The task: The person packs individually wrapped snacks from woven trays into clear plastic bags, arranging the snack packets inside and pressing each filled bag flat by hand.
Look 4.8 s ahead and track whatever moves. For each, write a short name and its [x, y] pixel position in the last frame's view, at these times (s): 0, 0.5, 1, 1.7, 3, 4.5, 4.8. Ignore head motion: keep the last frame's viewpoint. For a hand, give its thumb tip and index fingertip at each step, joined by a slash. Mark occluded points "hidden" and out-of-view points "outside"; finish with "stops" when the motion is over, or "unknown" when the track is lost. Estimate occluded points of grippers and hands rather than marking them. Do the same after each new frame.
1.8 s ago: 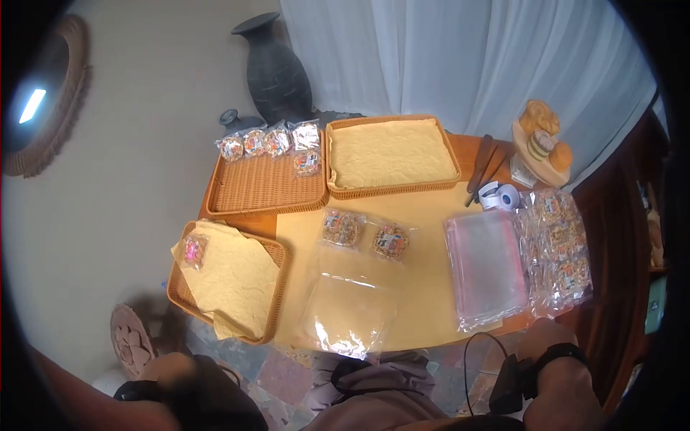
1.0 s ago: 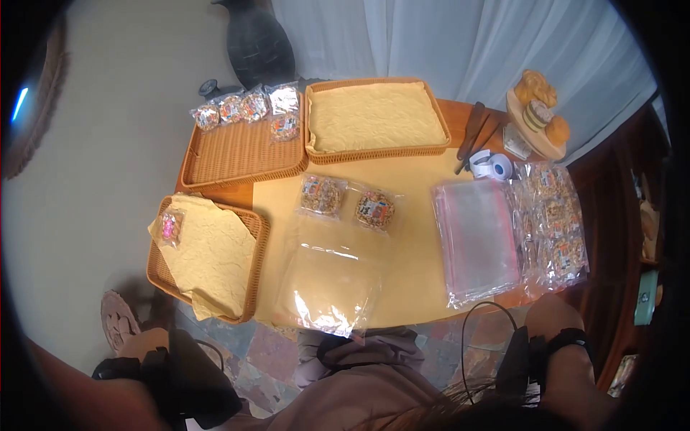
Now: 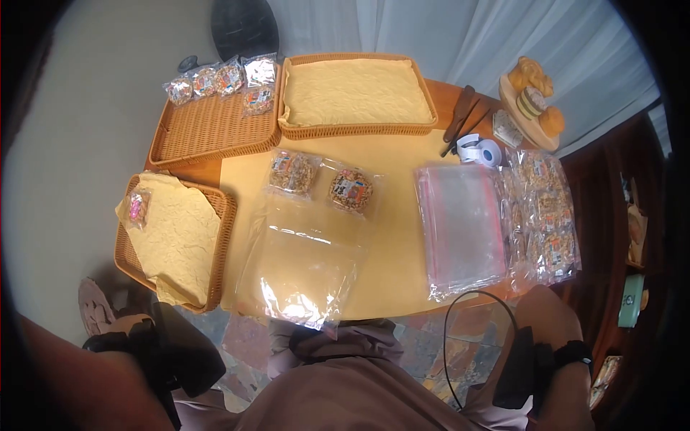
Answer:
wrapped round snack packet: [258, 100] [258, 100] [258, 100] [258, 100] [167, 208] [346, 185] [353, 181]

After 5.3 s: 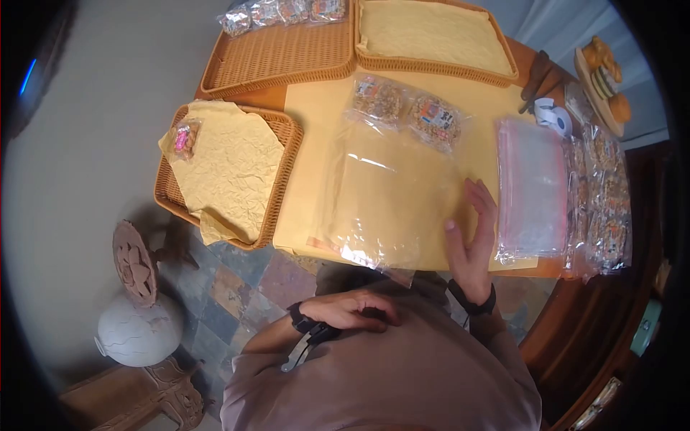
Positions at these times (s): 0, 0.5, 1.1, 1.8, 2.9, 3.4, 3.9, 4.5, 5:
clear plastic bag: [394, 176] [394, 176] [394, 176] [394, 176] [397, 183] [380, 177] [378, 172] [381, 173] [384, 178]
left hand: [383, 330]/[396, 324] [373, 318]/[379, 316] [345, 346]/[343, 330] [350, 408]/[342, 390] [426, 152]/[434, 112] [403, 132]/[397, 80] [369, 104]/[358, 89] [339, 98]/[340, 96] [282, 55]/[280, 53]
right hand: [451, 221]/[468, 192] [458, 231]/[472, 208] [450, 228]/[464, 205] [443, 231]/[453, 209] [470, 156]/[473, 138] [443, 146]/[469, 113] [429, 134]/[454, 110] [448, 154]/[472, 126] [470, 236]/[491, 212]

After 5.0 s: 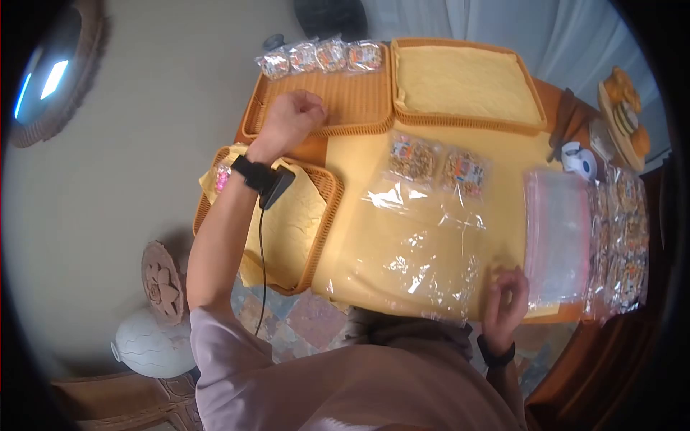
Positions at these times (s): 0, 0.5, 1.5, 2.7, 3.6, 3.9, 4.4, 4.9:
wrapped round snack packet: [332, 54] [332, 52] [336, 327] [383, 266] [402, 215] [403, 215] [404, 209] [401, 208]
left hand: [324, 110]/[322, 106] [329, 60]/[322, 70] [306, 334]/[311, 310] [376, 288]/[340, 260] [386, 263]/[390, 235] [375, 270]/[389, 238] [435, 294]/[441, 245] [434, 291]/[429, 241]
right hand: [495, 288]/[516, 265] [485, 292]/[499, 276] [489, 294]/[502, 278] [489, 291]/[496, 277] [486, 290]/[491, 277] stops

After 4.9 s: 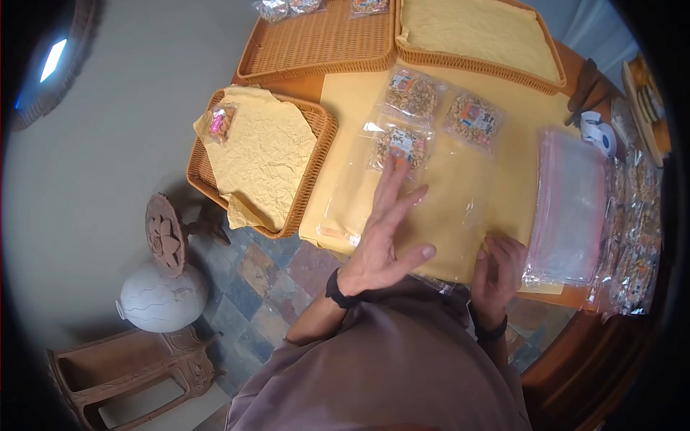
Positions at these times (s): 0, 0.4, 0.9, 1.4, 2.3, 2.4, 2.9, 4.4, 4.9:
wrapped round snack packet: [369, 6] [369, 6] [369, 6] [378, 4] [329, 282] [346, 280] [423, 222] [455, 172] [455, 172]
left hand: [430, 245]/[427, 185] [436, 265]/[430, 199] [296, 62]/[299, 58] [369, 1]/outside [318, 273]/[315, 265] [336, 274]/[332, 269] [419, 232]/[409, 197] [392, 252]/[398, 247] [322, 299]/[329, 292]
right hand: [485, 252]/[490, 240] [483, 251]/[488, 239] [482, 250]/[484, 242] [489, 245]/[492, 237] [442, 284]/[464, 265] [433, 278]/[452, 258] [446, 260]/[450, 256] unknown

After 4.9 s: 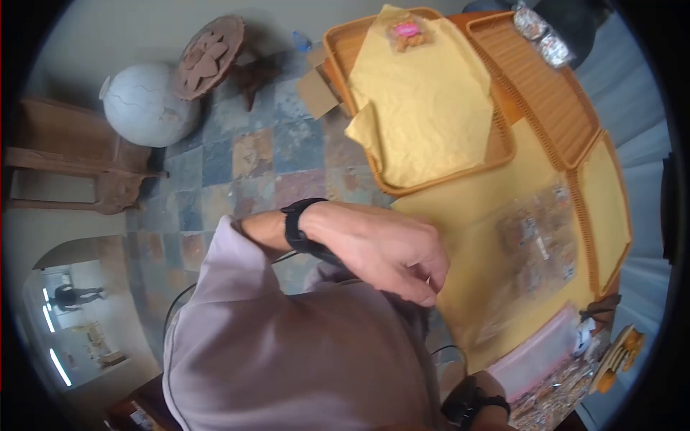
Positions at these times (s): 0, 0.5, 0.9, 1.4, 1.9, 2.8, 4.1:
left hand: [424, 306]/[418, 297] [440, 326]/[448, 314] [429, 335]/[438, 325] unknown

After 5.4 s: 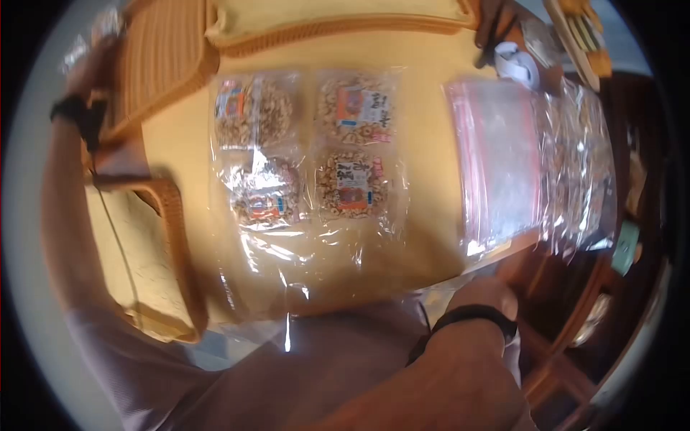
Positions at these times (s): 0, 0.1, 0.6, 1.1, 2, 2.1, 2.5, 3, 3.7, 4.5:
wrapped round snack packet: [106, 27] hidden hidden hidden [284, 239] [286, 224] [255, 227] [253, 193] stops

